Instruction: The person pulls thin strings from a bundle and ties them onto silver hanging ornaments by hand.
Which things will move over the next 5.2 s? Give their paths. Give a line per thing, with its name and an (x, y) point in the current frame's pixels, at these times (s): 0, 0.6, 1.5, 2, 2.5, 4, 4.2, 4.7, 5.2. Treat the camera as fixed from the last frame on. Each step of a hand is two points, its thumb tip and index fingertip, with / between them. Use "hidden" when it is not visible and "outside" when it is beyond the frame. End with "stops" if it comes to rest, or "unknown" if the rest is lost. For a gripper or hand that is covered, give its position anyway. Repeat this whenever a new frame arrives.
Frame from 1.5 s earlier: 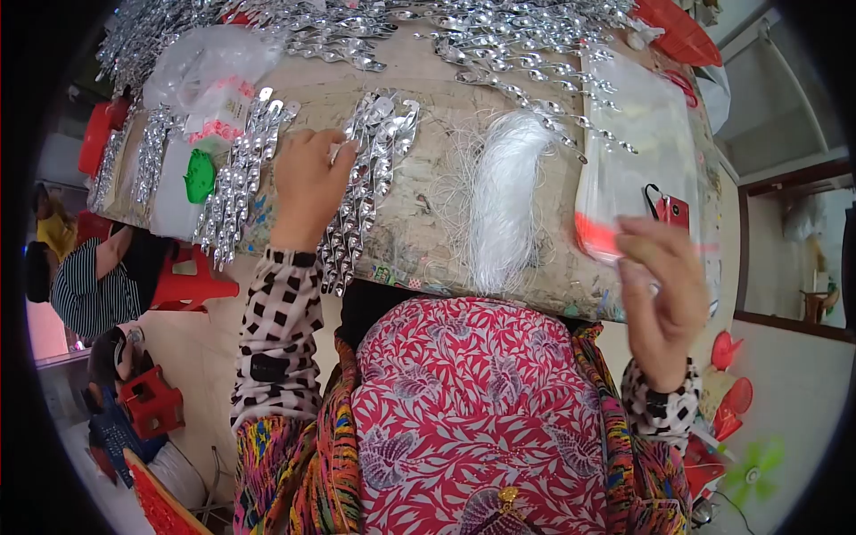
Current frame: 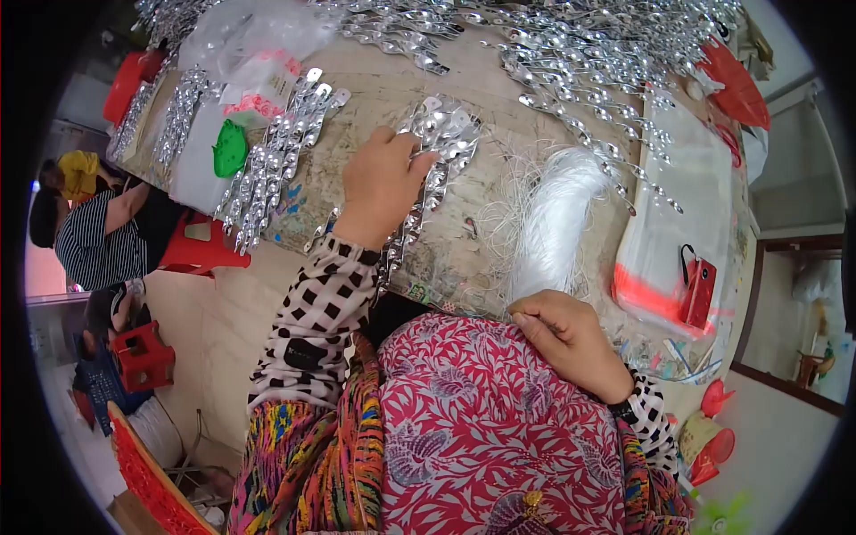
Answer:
silver twisted hanging ornament: hidden (278, 157) (323, 157) (377, 174) hidden hidden hidden hidden hidden
silver twisted hanging ornament: hidden hidden hidden hidden hidden (298, 148) (314, 157) (479, 315) (451, 282)
left hand: (430, 155)/(415, 150) (286, 151)/(278, 146) (321, 164)/(323, 164) (391, 178)/(381, 162) (375, 174)/(365, 161) (301, 159)/(293, 135) (309, 184)/(305, 172) (465, 335)/(469, 324) (459, 293)/(464, 296)

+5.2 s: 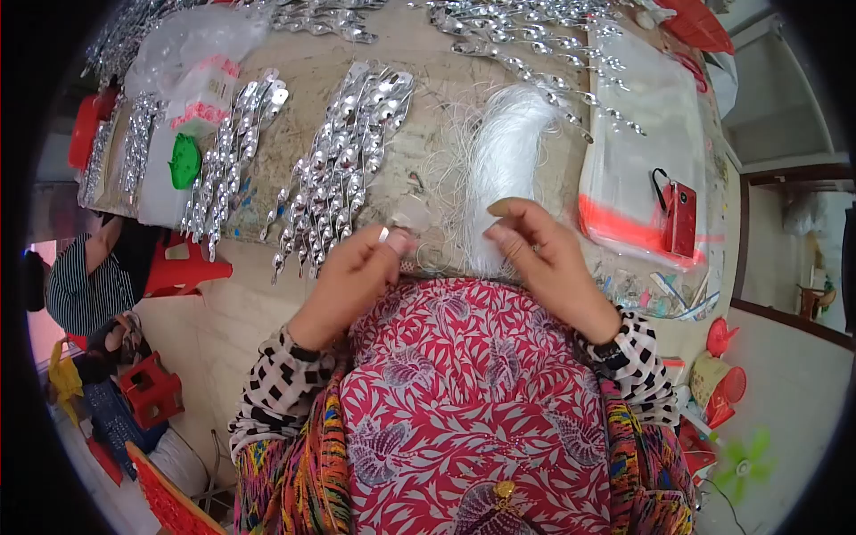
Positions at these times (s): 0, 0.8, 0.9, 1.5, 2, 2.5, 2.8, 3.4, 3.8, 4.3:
silver twisted hanging ornament: (395, 237) (353, 226) (355, 216) (382, 192) (391, 191) (385, 197) (387, 197) (414, 196) (435, 187) (442, 188)
silver twisted ornament's thin white string: hidden hidden hidden hidden (424, 196) (420, 188) (419, 208) (454, 199) (460, 195) (464, 187)
left hand: (402, 246)/(412, 250) (368, 235)/(370, 235) (371, 227)/(373, 224) (397, 205)/(401, 186) (407, 203)/(412, 188) (403, 208)/(410, 202) (406, 211)/(410, 209) (399, 174)/(439, 193) (413, 187)/(434, 211) (422, 201)/(444, 195)
right hand: (495, 237)/(491, 225) (431, 190)/(425, 181) (432, 189)/(427, 183) (434, 191)/(430, 184) (449, 198)/(433, 187) (442, 188)/(433, 173) (433, 214)/(432, 207) (468, 209)/(465, 205) (472, 204)/(470, 198) (472, 198)/(472, 195)

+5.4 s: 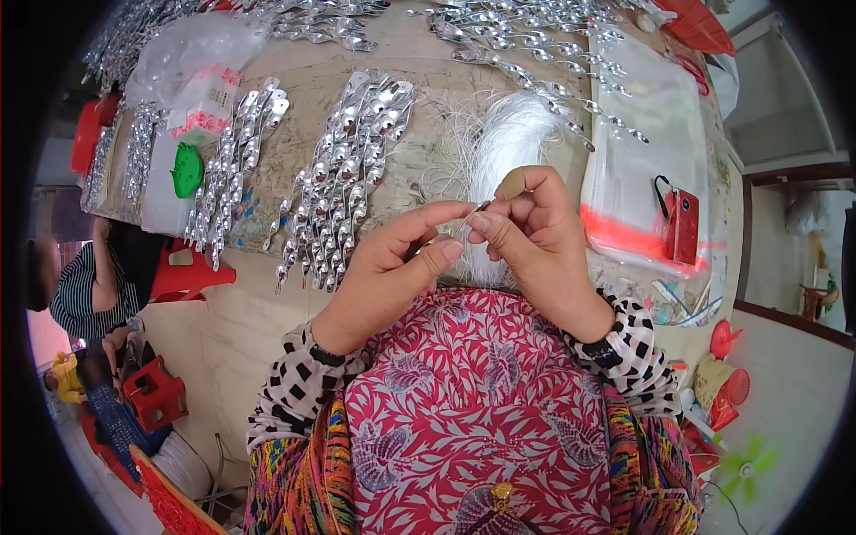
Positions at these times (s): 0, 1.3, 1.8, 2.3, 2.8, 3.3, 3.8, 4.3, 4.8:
silver twisted hanging ornament: (455, 222) (390, 248) (339, 251) (340, 253) (351, 260) (353, 262) (358, 262) (360, 259) (400, 286)
silver twisted ornament's thin white string: (476, 213) (434, 221) (380, 218) (390, 223) (394, 236) (393, 238) (395, 239) (427, 215) (456, 238)
left hand: (456, 249)/(465, 209) (385, 265)/(404, 224) (335, 269)/(344, 232) (332, 274)/(341, 240) (340, 283)/(349, 248) (338, 286)/(351, 250) (345, 285)/(355, 251) (354, 279)/(363, 246) (396, 300)/(412, 277)
right hand: (480, 217)/(500, 198) (463, 214)/(467, 213) (429, 203)/(423, 201) (445, 206)/(442, 201) (444, 236)/(439, 230) (436, 245)/(433, 240) (442, 245)/(428, 237) (461, 195)/(454, 198) (507, 183)/(505, 194)

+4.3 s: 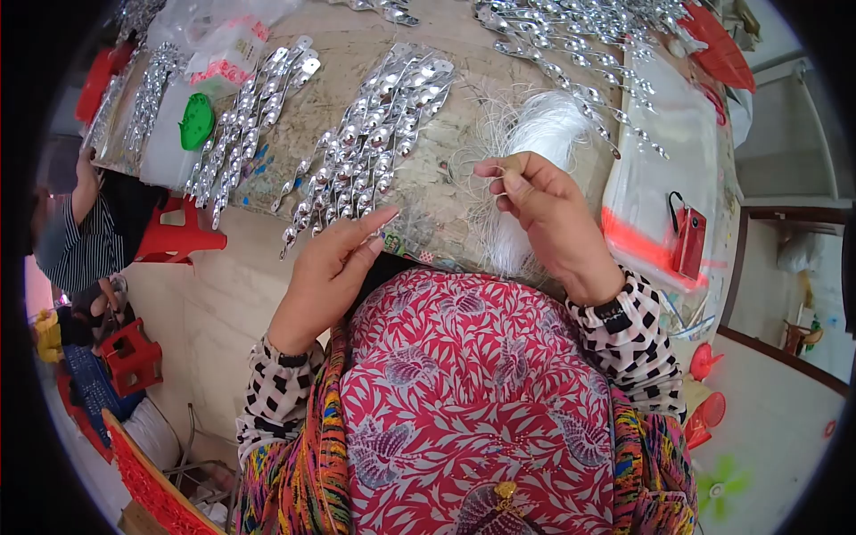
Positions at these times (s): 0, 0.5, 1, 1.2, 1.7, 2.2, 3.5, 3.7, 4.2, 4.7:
silver twisted hanging ornament: (385, 227) (424, 260) hidden hidden hidden hidden hidden hidden hidden hidden
silver twisted ornament's thin white string: (465, 190) (495, 217) (524, 246) (520, 249) (540, 257) (516, 218) (497, 261) (493, 276) (494, 252) (500, 264)
left hand: (375, 248)/(390, 214) (419, 274)/(436, 253) (501, 252)/(509, 253) (506, 249)/(507, 250) (501, 242)/(503, 238) (495, 230)/(499, 223) (483, 274)/(487, 273) (482, 272)/(493, 272) (479, 270)/(491, 268) (487, 259)/(488, 257)
right hand: (504, 175)/(496, 178) (559, 169)/(554, 180) (545, 228)/(544, 233) (535, 244)/(527, 234) (562, 270)/(552, 275) (533, 249)/(525, 238) (510, 273)/(503, 241) (509, 262)/(501, 239) (505, 260)/(502, 241) (495, 271)/(491, 239)

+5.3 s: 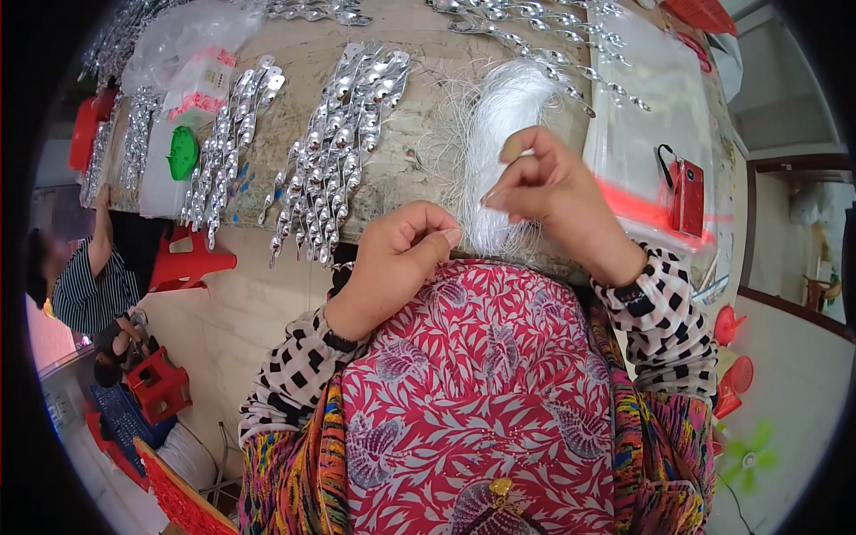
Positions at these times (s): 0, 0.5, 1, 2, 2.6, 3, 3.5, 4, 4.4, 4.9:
silver twisted ornament's thin white string: (475, 215) (493, 180) (487, 214) (500, 203) (460, 244) (469, 237) (487, 226) (465, 263) (479, 248) (447, 238)
left hand: (453, 240)/(453, 237) (454, 231)/(459, 222) (464, 245)/(473, 248) (455, 245)/(458, 245) (449, 249)/(454, 247) (452, 252)/(457, 251) (452, 251)/(455, 251) (453, 262)/(451, 263) (447, 272)/(447, 272) (411, 277)/(416, 268)
right hand: (496, 200)/(502, 162) (535, 145)/(555, 120) (498, 205)/(503, 171) (565, 157)/(563, 138) (470, 256)/(461, 234) (490, 236)/(485, 229) (545, 170)/(540, 180) (492, 275)/(474, 255) (533, 254)/(517, 231) (585, 180)/(581, 159)

